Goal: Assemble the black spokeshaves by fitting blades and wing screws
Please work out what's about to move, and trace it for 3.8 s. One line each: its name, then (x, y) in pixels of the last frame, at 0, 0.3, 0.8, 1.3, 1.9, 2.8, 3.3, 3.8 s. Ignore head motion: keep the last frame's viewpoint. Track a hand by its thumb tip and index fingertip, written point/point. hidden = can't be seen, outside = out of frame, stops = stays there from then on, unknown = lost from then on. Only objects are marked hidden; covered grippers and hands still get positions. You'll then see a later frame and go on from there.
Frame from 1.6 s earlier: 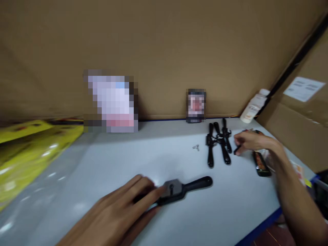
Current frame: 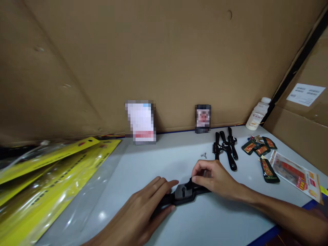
black spokeshave blade cap: (190, 184) (186, 186) (184, 193) stops
right hand: (194, 179)/(193, 181) (189, 179)/(188, 182) (187, 190)/(185, 193) (184, 189)/(182, 192) (186, 187)/(183, 189) (184, 185)/(182, 188) (186, 180)/(184, 184) (186, 183)/(184, 186)

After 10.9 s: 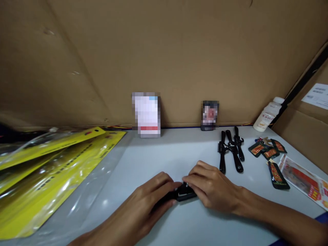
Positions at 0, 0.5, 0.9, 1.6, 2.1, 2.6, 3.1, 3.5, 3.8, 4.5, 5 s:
left hand: (172, 196)/(186, 187) (172, 194)/(189, 186) (171, 196)/(188, 187) (172, 195)/(190, 190) (171, 196)/(189, 191) (170, 196)/(189, 191) (170, 196)/(189, 191) (170, 197)/(189, 190) (171, 197)/(188, 190) (172, 197)/(187, 193) (172, 197)/(186, 193)
right hand: (190, 182)/(182, 190) (186, 183)/(183, 190) (188, 183)/(184, 186) (188, 175)/(189, 184) (186, 179)/(182, 184) (189, 182)/(180, 185) (188, 185)/(189, 188) (186, 186)/(180, 185) (180, 187)/(189, 188) (188, 175)/(202, 189) (192, 171)/(184, 182)

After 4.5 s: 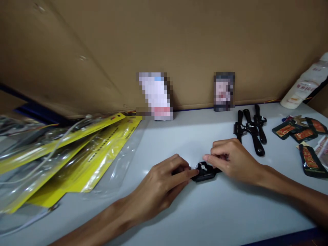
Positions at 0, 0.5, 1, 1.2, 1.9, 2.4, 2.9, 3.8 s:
left hand: (188, 175)/(202, 172) (188, 175)/(201, 173) (188, 174)/(203, 173) (188, 175)/(204, 173) (189, 174)/(202, 165) (188, 175)/(206, 163) (188, 174)/(198, 173) (189, 174)/(198, 173)
right hand: (203, 156)/(218, 171) (205, 152)/(199, 162) (207, 154)/(199, 165) (211, 147)/(214, 163) (212, 162)/(210, 164) (219, 174)/(210, 172) (220, 174)/(217, 172) (204, 171)/(207, 171)

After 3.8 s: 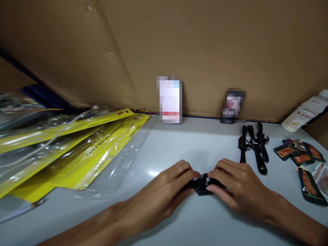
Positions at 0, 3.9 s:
right hand: (209, 184)/(210, 183) (247, 137)/(243, 139)

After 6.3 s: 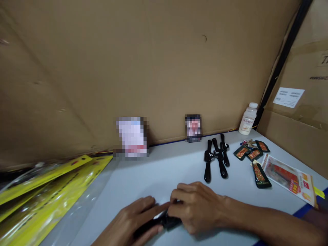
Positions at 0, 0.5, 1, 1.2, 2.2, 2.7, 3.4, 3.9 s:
black spokeshave: (170, 221) (172, 216) (175, 210) (178, 205) (179, 205) (179, 204) (176, 211) (163, 204)
black spokeshave blade cap: (169, 218) (173, 212) (176, 207) (178, 202) (179, 201) (179, 200) (178, 206) hidden
silver wing screw: hidden (176, 205) (178, 202) (181, 200) (179, 198) (179, 197) (179, 202) hidden
left hand: (161, 222)/(172, 206) (167, 218)/(177, 201) (170, 217)/(174, 201) (171, 214)/(174, 198) (170, 218)/(174, 200) (168, 217)/(172, 200) (168, 220)/(179, 197) (163, 209)/(169, 199)
right hand: (175, 217)/(170, 215) (177, 211)/(173, 205) (182, 201)/(177, 192) (176, 202)/(179, 194) (183, 180)/(186, 170) (189, 140)/(181, 135) (181, 208)/(175, 191) (164, 208)/(167, 199)

